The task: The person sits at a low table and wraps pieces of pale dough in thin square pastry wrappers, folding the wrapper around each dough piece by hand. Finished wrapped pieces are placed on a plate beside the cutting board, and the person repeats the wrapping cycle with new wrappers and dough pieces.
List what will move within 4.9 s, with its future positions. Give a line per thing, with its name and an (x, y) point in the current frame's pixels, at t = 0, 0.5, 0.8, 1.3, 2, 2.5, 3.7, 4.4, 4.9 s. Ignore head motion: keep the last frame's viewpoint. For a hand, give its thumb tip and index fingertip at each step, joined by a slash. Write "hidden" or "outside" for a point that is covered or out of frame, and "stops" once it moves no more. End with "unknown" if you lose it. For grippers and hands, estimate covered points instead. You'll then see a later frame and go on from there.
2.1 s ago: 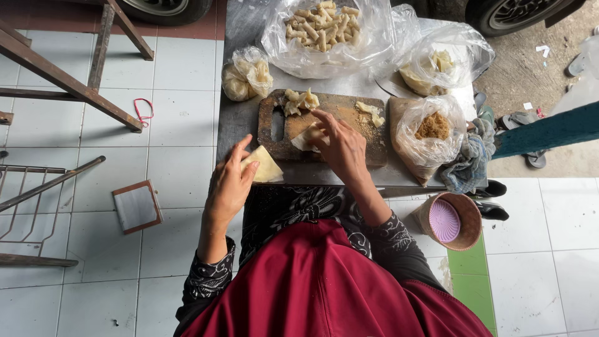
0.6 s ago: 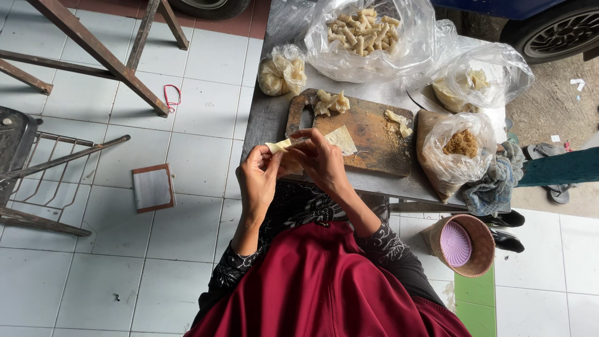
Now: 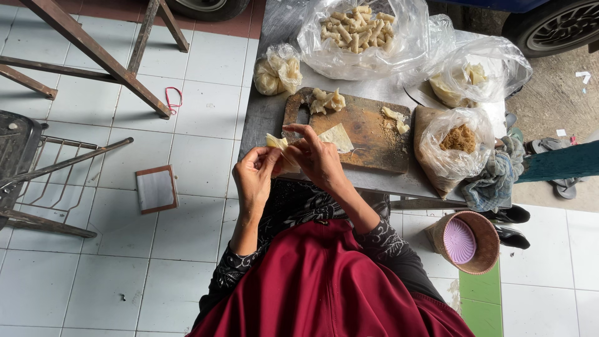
stack of square pastry wrappers: (280, 151) (280, 153) (279, 152) (284, 154) (284, 158) (268, 156) stops
thin square pastry wrapper: hidden (279, 143) (278, 144) (309, 140) (333, 138) (335, 137) (336, 144) stops
gray patterned cloth: (494, 178) (494, 178) (494, 178) (494, 178) (494, 178) (494, 178) (554, 174) (586, 202) outside
left hand: (276, 150)/(277, 151) (272, 157)/(259, 138) (277, 156)/(280, 149) (273, 162)/(277, 158) (288, 167)/(275, 151) (325, 154)/(325, 145) (498, 186)/(496, 180) outside (583, 251)/(588, 235)
right hand: (290, 150)/(289, 125) (292, 146)/(293, 124) (290, 148)/(295, 123) (322, 129)/(332, 109) (338, 161)/(336, 147) (333, 158)/(341, 143) (570, 184)/(571, 165) (531, 248)/(543, 234) outside

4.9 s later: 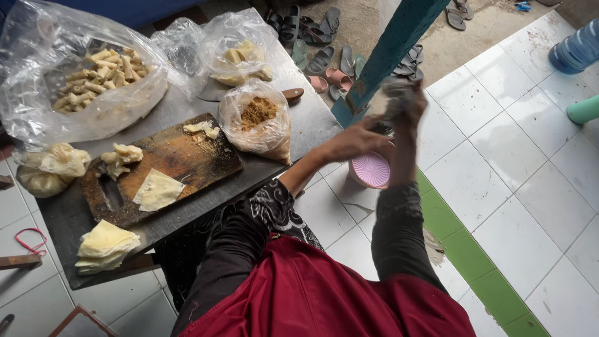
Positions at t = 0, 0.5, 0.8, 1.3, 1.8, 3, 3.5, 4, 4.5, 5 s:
gray patterned cloth: (397, 99) (394, 143) (375, 164) (375, 165) (371, 175) (286, 157) (370, 195) (356, 180) (349, 173) (310, 198)
left hand: (391, 135)/(395, 118) (373, 175)/(406, 155) (390, 172)/(396, 158) (374, 153)/(383, 156) (383, 161)/(375, 165) (295, 121)/(301, 105) (381, 192)/(389, 182) (361, 167)/(380, 169) (321, 138)/(361, 139) (344, 192)/(359, 162)
right hand: (395, 86)/(394, 93) (404, 119)/(391, 123) (377, 153)/(391, 143) (356, 188)/(356, 179) (398, 163)/(399, 156) (305, 206)/(299, 190) (346, 201)/(347, 192) (344, 175)/(351, 162) (342, 185)/(344, 168) (295, 221)/(289, 216)

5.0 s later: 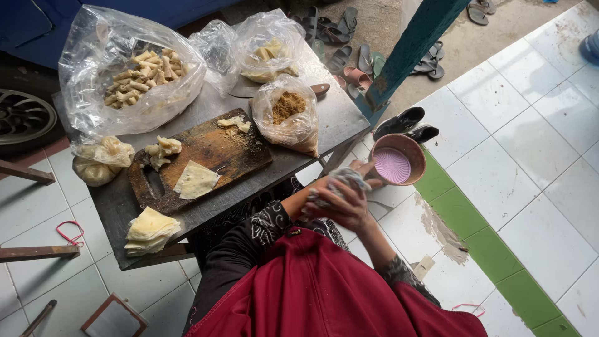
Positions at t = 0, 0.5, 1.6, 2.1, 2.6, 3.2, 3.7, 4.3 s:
gray patterned cloth: (339, 187) (335, 195) (338, 118) (334, 104) stops
left hand: (371, 183)/(385, 154) (348, 189)/(368, 176) (251, 249)/(249, 232) (193, 250)/(183, 227) (211, 199)/(192, 183) (222, 200)/(200, 182) (222, 203)/(201, 184) (225, 204)/(205, 185)
right hand: (324, 211)/(318, 205) (351, 182)/(351, 168) (344, 112)/(336, 102) (348, 118)/(336, 100) (313, 107)/(315, 81) (192, 164)/(155, 159) (197, 145)/(173, 162) (219, 172)/(187, 166)

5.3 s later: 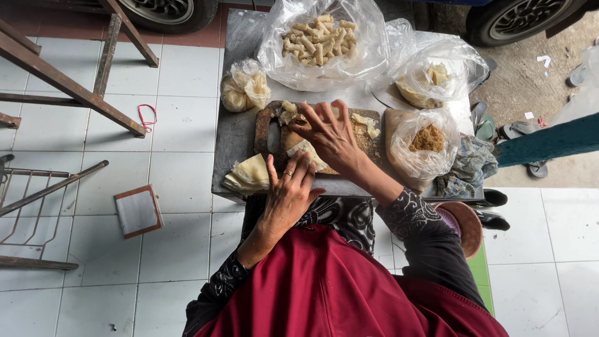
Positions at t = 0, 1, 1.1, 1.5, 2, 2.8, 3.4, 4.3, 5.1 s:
left hand: (324, 190)/(312, 163) (323, 192)/(312, 163) (323, 193)/(312, 164) (321, 197)/(312, 164) (324, 198)/(310, 166) (307, 178)/(306, 168) (311, 188)/(310, 178) (289, 167)/(282, 158) (297, 164)/(286, 158)
right hand: (315, 131)/(290, 125) (330, 128)/(301, 133) (339, 130)/(310, 136) (328, 157)/(311, 134) (379, 176)/(360, 164) (420, 186)/(451, 172) (431, 172)/(453, 152) (418, 142)/(443, 120) (329, 154)/(349, 133)

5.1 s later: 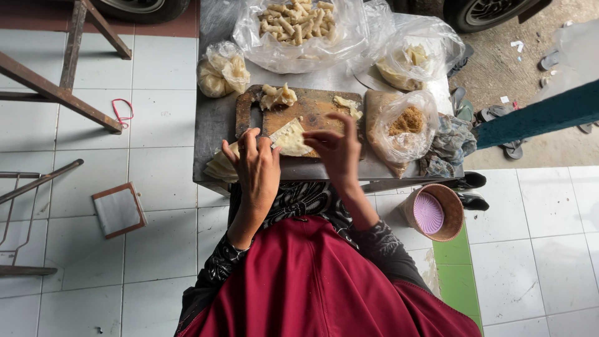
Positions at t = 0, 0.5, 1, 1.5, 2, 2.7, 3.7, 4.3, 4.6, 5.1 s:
left hand: (280, 149)/(269, 144) (278, 149)/(273, 146) (285, 145)/(283, 146) (285, 149)/(289, 137) (285, 150)/(282, 142) (286, 152)/(285, 146) (288, 140)/(283, 138) (288, 140)/(283, 139) (289, 138)/(283, 137) (289, 146)/(284, 142)
right hand: (312, 137)/(331, 114) (299, 144)/(307, 128) (312, 147)/(325, 125) (310, 148)/(324, 127) (310, 145)/(325, 125) (304, 146)/(310, 125) (297, 142)/(302, 124) (298, 137)/(303, 117) (304, 143)/(303, 122) (302, 145)/(307, 121)

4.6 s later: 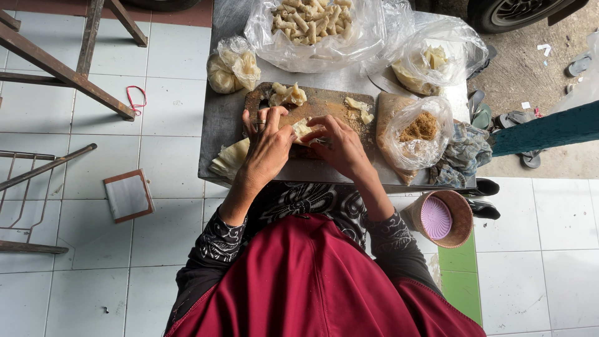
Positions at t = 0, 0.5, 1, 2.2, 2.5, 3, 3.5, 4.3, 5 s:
right hand: (311, 144)/(312, 123) (309, 146)/(316, 122) (306, 143)/(312, 122) (301, 141)/(303, 132) (304, 147)/(306, 138) (312, 146)/(324, 131) (307, 149)/(319, 135) (307, 142)/(305, 137) (308, 145)/(304, 138)

